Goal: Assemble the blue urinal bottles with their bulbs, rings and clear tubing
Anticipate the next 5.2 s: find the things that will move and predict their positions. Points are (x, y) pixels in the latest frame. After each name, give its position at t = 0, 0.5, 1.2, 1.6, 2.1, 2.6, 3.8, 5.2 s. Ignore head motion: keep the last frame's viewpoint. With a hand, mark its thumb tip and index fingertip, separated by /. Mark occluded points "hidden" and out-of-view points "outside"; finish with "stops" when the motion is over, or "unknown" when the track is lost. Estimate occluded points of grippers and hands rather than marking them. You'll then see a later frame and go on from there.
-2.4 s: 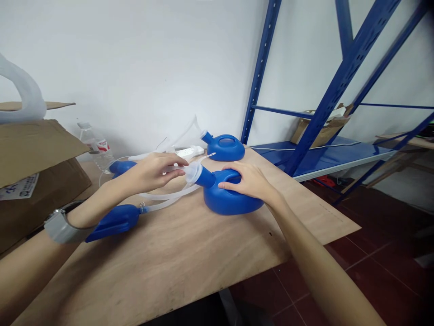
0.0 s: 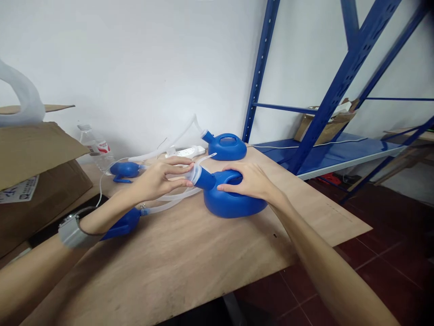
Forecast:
clear corrugated tube with cap: (172, 198) (171, 199) (172, 201) (172, 203) (170, 203) (168, 204) (161, 208) (168, 207)
left hand: (192, 184)/(198, 172) (195, 185)/(199, 171) (209, 178)/(208, 180) (210, 183)/(212, 179) (212, 185)/(207, 181) (214, 186)/(203, 183) (212, 186)/(208, 181) (214, 186)/(218, 182)
right hand: (218, 186)/(221, 171) (217, 187)/(222, 172) (217, 188)/(224, 174) (211, 174)/(226, 178) (210, 181)/(233, 186) (212, 181)/(233, 184) (210, 183)/(229, 186) (210, 178)/(232, 184)

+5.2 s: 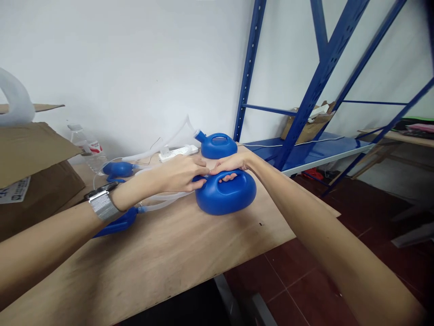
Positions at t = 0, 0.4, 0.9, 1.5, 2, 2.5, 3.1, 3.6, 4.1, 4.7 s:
blue urinal bottle: (226, 193) (228, 192) (231, 193) (234, 194) (240, 198) (247, 200) (247, 199) (243, 176) (232, 163) (232, 157)
blue bulb with handle: (121, 222) (121, 222) (121, 222) (121, 222) (121, 222) (121, 222) (121, 222) (121, 222) (121, 215) (174, 196)
clear corrugated tube with cap: (165, 198) (165, 200) (166, 200) (167, 199) (167, 197) (165, 195) (184, 164) stops
left hand: (206, 181)/(209, 178) (205, 182)/(202, 177) (206, 182)/(203, 178) (207, 179)/(197, 180) (200, 172)/(198, 174) (207, 172)/(197, 177) (200, 164)/(195, 157) (81, 260)/(85, 225) (108, 242)/(118, 220) (159, 216)/(176, 197)
right hand: (202, 175)/(222, 180) (200, 177)/(221, 179) (202, 178)/(222, 179) (201, 179)/(220, 178) (201, 179)/(221, 177) (201, 180)/(220, 180) (203, 177)/(221, 178) (232, 155)/(238, 155) (231, 183)/(232, 167) (230, 177)/(227, 168)

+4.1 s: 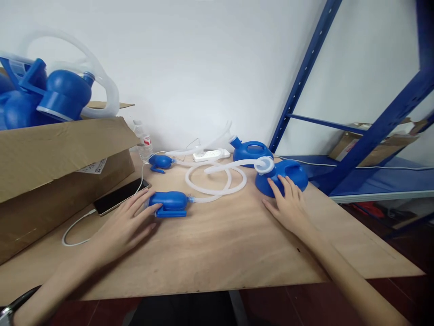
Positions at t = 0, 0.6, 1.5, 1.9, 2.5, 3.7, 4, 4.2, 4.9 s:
blue urinal bottle: (282, 177) (279, 170) (283, 171) (276, 160) stops
blue urinal bottle: (252, 151) (252, 151) (252, 151) (252, 151) (252, 151) (252, 151) (252, 151) (247, 154) (252, 131)
blue bulb with handle: (169, 203) (212, 196) (234, 178) (222, 186) (244, 186) (264, 180) (257, 175) stops
blue bulb with handle: (160, 162) (160, 162) (160, 162) (160, 162) (160, 162) (161, 135) (162, 130) (164, 137) (168, 115)
clear corrugated tube with cap: (203, 148) (203, 148) (203, 148) (203, 148) (203, 148) (191, 85) (191, 75) (198, 87) (217, 61)
left hand: (151, 223)/(160, 206) (193, 212)/(209, 197) (220, 187)/(235, 176) (212, 198)/(214, 189) (186, 168)/(188, 163) (163, 106)/(163, 110) (168, 104)/(165, 106) (175, 119)/(174, 119) (176, 102)/(178, 101)
right hand: (266, 197)/(269, 180) (264, 190)/(261, 179) (274, 191)/(274, 176) (256, 192)/(256, 182) (244, 200)/(244, 187) (285, 203)/(271, 197) (272, 176)/(264, 169) (248, 158)/(252, 149) (257, 124)/(263, 127)

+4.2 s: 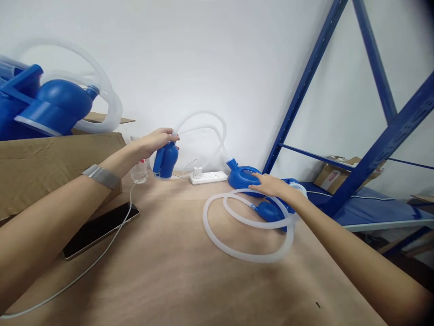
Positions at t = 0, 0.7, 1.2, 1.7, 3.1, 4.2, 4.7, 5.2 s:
blue urinal bottle: (244, 178) (246, 156) (192, 204) (210, 212) (215, 248) (227, 251) (233, 254) (231, 257)
blue bulb with handle: (166, 159) (173, 136) (165, 153) (151, 185) (154, 187) (162, 194) stops
clear corrugated tube with cap: (207, 114) (224, 93) (208, 104) (203, 136) (191, 143) (127, 168) (115, 179) (103, 217)
left hand: (181, 141)/(178, 140) (183, 125)/(185, 123) (178, 146)/(178, 145) (168, 173)/(167, 169) (161, 174)/(157, 169) (202, 191)/(199, 188) (200, 193)/(196, 198) (202, 198)/(197, 198)
right hand: (249, 185)/(252, 175) (257, 152)/(261, 154) (208, 192)/(206, 190) (230, 205)/(222, 201) (204, 199)/(208, 186) (197, 211)/(201, 173) (196, 232)/(198, 210) (195, 231)/(192, 210)

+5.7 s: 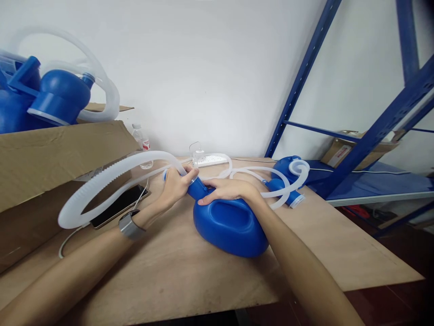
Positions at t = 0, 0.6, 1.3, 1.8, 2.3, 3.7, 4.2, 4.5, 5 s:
blue urinal bottle: (231, 224) (230, 226) (227, 229) (229, 227) (230, 227) (232, 223) (239, 211) (235, 198) (243, 195)
blue bulb with handle: (166, 176) (166, 176) (166, 176) (166, 176) (166, 176) (166, 176) (166, 176) (166, 176) (181, 186)
clear corrugated tube with cap: (105, 178) (123, 230) (131, 166) (134, 183) (137, 198) (84, 109) (125, 124) (130, 130) (180, 180)
left hand: (198, 170)/(193, 180) (200, 173)/(197, 176) (200, 167)/(196, 173) (197, 178)/(194, 176) (195, 179)/(193, 173) (177, 172)/(180, 175) (165, 161)/(168, 167) (166, 152)/(165, 162) (180, 172)/(179, 164)
right hand: (198, 203)/(194, 193) (196, 205)/(195, 189) (193, 199)/(196, 190) (194, 203)/(194, 187) (194, 201)/(191, 184) (194, 203)/(189, 175) (206, 194)/(198, 172) (209, 181)/(203, 162) (196, 184)/(193, 171)

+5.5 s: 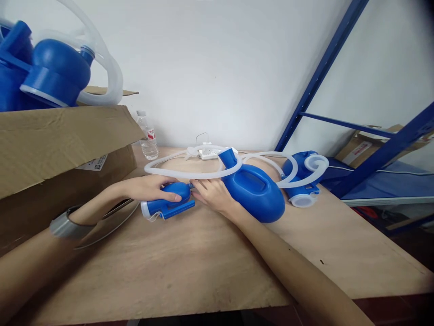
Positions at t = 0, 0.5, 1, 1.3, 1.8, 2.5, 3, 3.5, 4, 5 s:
blue bulb with handle: (170, 198) (173, 225) (177, 225) (179, 226) (182, 226) (180, 228) (176, 226) (168, 223) stops
left hand: (181, 198)/(186, 189) (186, 212)/(191, 199) (192, 218)/(193, 202) (197, 221)/(191, 207) (195, 232)/(188, 209) (194, 232)/(189, 206) (193, 221)/(190, 193) (200, 194)/(194, 198) (201, 195)/(188, 204) (203, 192)/(198, 202)
right hand: (194, 192)/(191, 180) (201, 204)/(193, 197) (203, 195)/(194, 192) (199, 194)/(191, 194) (197, 195)/(193, 196) (195, 197)/(190, 200) (195, 209)/(189, 194) (195, 206)/(197, 191) (198, 204)/(196, 196) (195, 204)/(199, 187)

